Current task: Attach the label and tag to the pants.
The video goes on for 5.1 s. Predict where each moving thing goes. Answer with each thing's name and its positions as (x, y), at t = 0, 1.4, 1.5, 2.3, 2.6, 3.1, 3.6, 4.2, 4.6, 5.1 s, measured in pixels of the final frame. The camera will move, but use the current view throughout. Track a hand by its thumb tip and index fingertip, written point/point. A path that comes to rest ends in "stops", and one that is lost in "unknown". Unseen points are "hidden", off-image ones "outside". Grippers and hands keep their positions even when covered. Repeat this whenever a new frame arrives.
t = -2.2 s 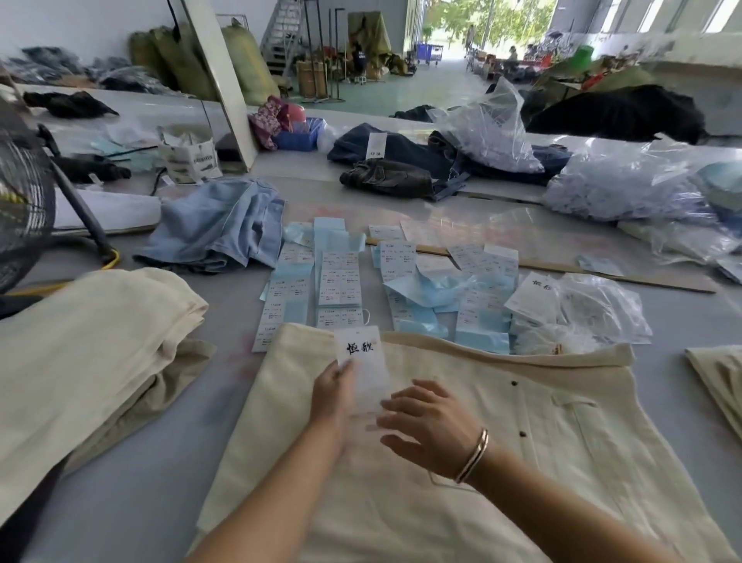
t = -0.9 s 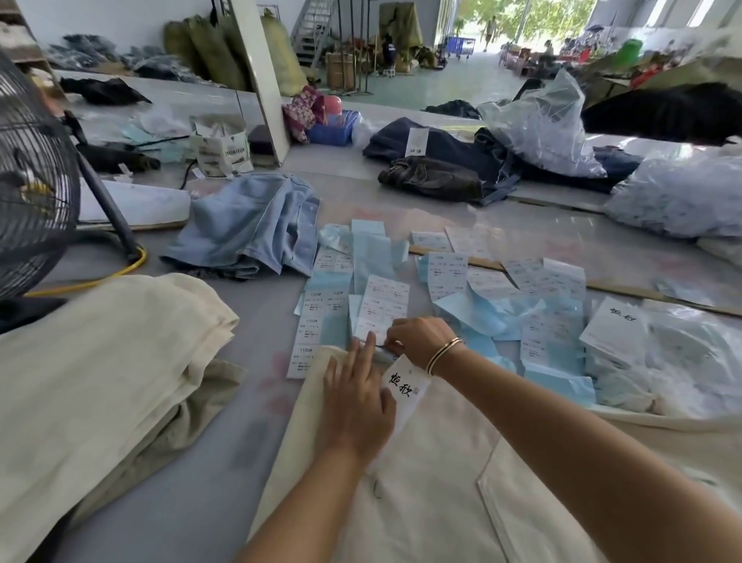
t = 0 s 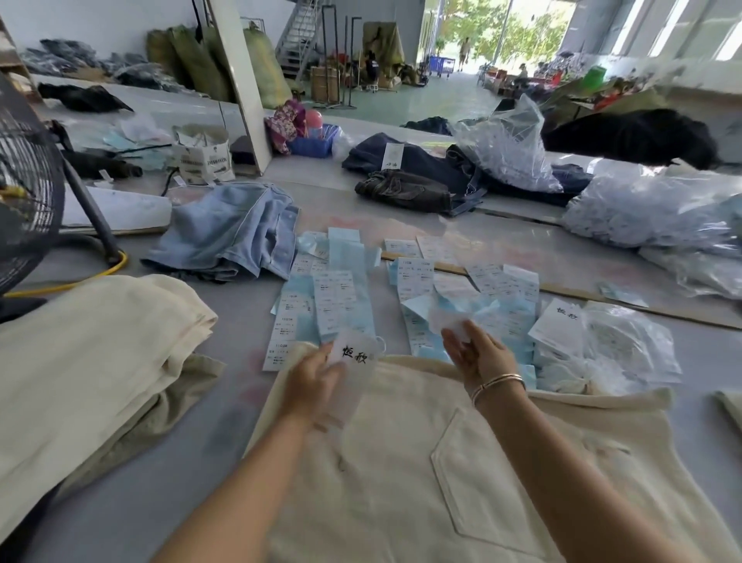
white hang tag: (348, 377) (440, 463) (435, 462) (449, 467) (449, 466) (450, 466) (450, 466) (451, 465) (453, 473) (456, 473)
small white sticker label: (450, 324) (444, 472) (439, 469) (453, 472) (453, 471) (455, 471) (455, 470) (455, 469) (456, 474) (459, 475)
white tag string: hidden hidden hidden hidden hidden hidden (610, 362) (600, 358) (502, 421) (477, 412)
left hand: (339, 362)/(347, 354) (447, 444)/(455, 446) (449, 438)/(453, 442) (452, 444)/(432, 410) (453, 444)/(435, 411) (453, 447)/(434, 411) (454, 446)/(436, 411) (455, 441)/(435, 410) (442, 439)/(438, 409) (448, 443)/(448, 421)
right hand: (462, 325)/(458, 328) (441, 486)/(436, 467) (427, 509)/(434, 468) (620, 372)/(617, 378) (604, 373)/(603, 378) (653, 353)/(645, 351) (617, 367)/(612, 357) (602, 344)/(606, 367) (510, 424)/(496, 417) (475, 414)/(471, 408)

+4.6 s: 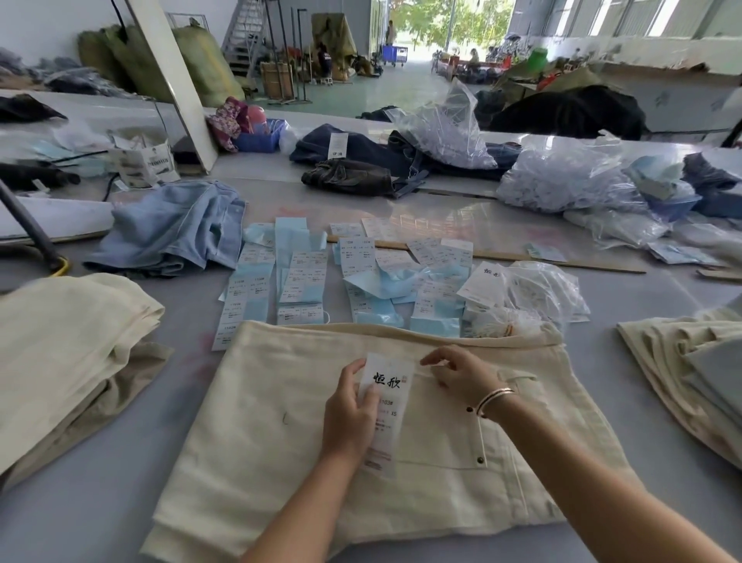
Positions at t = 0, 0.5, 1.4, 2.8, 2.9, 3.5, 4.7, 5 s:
white hang tag: (384, 413) (386, 413) (390, 416) (476, 420) (481, 426) (481, 429) (488, 428) (499, 438)
small white sticker label: (386, 413) (389, 414) (390, 416) (466, 427) hidden hidden (488, 427) (500, 437)
white tag string: (427, 366) (408, 362) (402, 363) (513, 374) (520, 382) (525, 375) (524, 375) (529, 390)
left hand: (373, 386)/(369, 361) (379, 389)/(378, 371) (390, 387)/(391, 362) (496, 368)/(499, 367) (503, 377)/(501, 372) (521, 366)/(513, 368) (521, 365)/(520, 359) (514, 386)/(515, 378)
right hand: (433, 367)/(422, 364) (405, 364)/(404, 360) (398, 373)/(393, 372) (527, 377)/(521, 379) (535, 387)/(528, 389) (524, 376)/(513, 380) (546, 379)/(536, 368) (540, 388)/(534, 374)

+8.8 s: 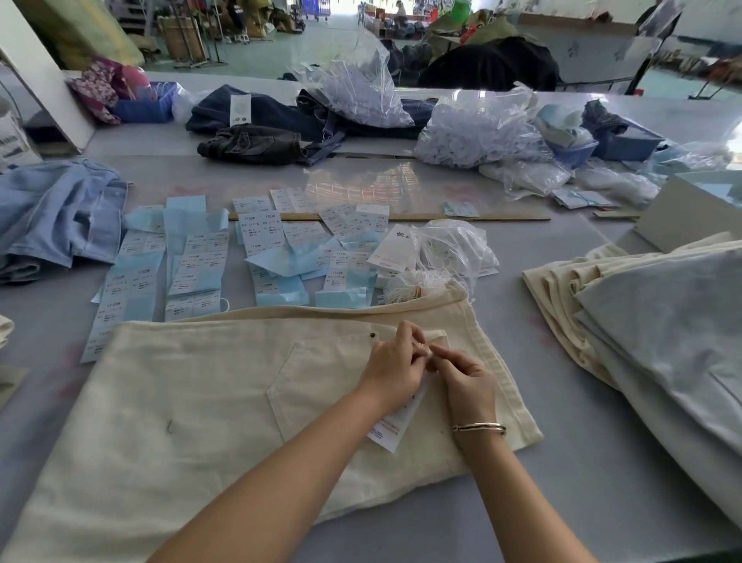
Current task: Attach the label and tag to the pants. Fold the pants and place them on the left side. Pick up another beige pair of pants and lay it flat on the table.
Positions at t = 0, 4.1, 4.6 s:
beige pants: (5, 329) hidden (240, 354)

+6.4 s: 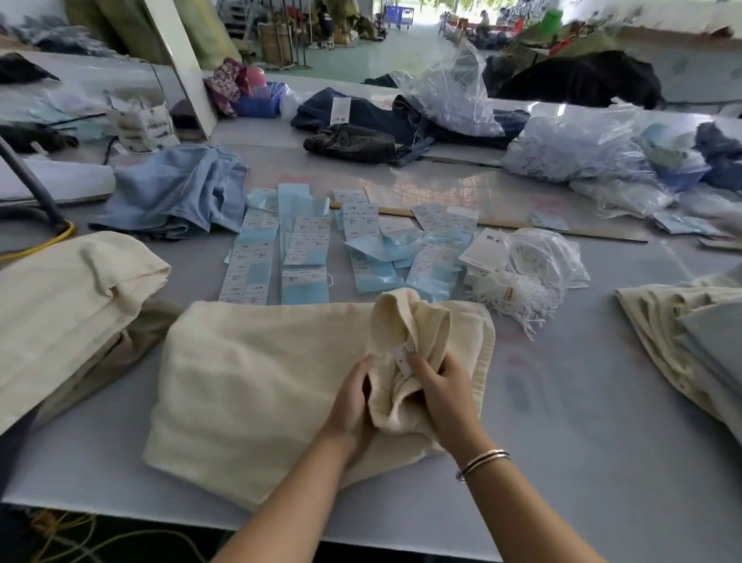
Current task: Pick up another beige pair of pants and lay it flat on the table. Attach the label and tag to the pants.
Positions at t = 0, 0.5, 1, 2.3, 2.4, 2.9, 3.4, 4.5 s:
beige pants: (319, 392) (320, 394) (317, 394) (331, 399) (333, 402) (342, 397) stops
white hang tag: (486, 250) (486, 250) (486, 250) (486, 250) (486, 250) (486, 250) (484, 243) (416, 318)
left hand: (379, 355)/(407, 357) (382, 358)/(400, 357) (379, 369)/(393, 366) (439, 381)/(430, 342) (445, 394)/(438, 352) (440, 398)/(439, 376) (441, 401)/(439, 375) (416, 305)/(412, 305)
right hand: (404, 353)/(406, 348) (403, 352)/(408, 364) (413, 353)/(407, 371) (558, 358)/(545, 364) (549, 315)/(541, 321) (489, 254)/(489, 259) (490, 251)/(488, 262) (441, 262)/(438, 258)

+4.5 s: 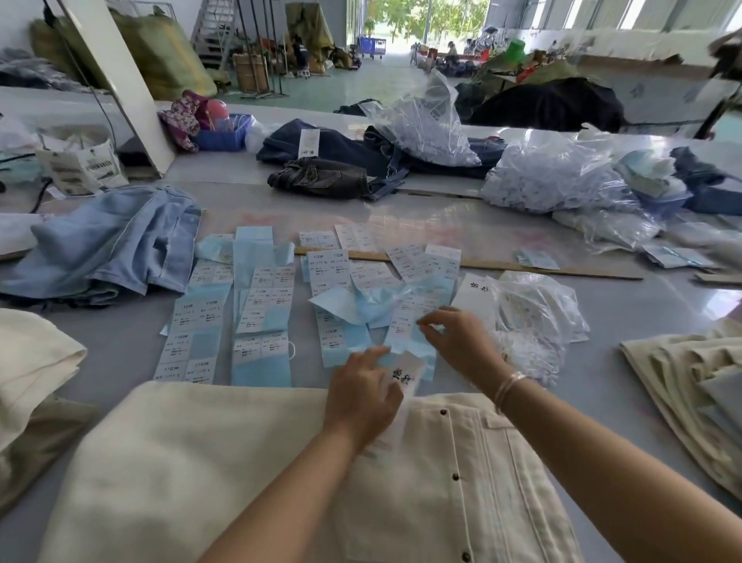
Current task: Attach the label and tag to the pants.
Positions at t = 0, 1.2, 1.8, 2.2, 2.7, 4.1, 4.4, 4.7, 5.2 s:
white hang tag: (395, 398) (399, 416) (398, 419) (373, 373) (375, 464) (388, 458) (388, 458) (387, 458) (418, 454)
small white sticker label: (405, 325) (405, 325) (425, 304) (478, 337) (377, 448) (386, 463) (387, 465) (387, 463) (419, 459)
light blue sticker backing strip: (415, 331) (414, 341) (418, 339) (414, 352) stops
left hand: (394, 385)/(389, 381) (397, 392)/(390, 395) (395, 392)/(387, 399) (364, 358)/(376, 358) (359, 430)/(394, 436) (396, 443)/(393, 442) (397, 442)/(396, 442) (397, 441)/(396, 441) (431, 429)/(427, 429)
right hand: (421, 327)/(417, 321) (401, 337)/(400, 333) (434, 295)/(437, 303) (491, 353)/(489, 353) (398, 481)/(400, 479) (509, 339)/(512, 350) (525, 336)/(521, 334) (509, 341)/(510, 345) (522, 327)/(516, 337)

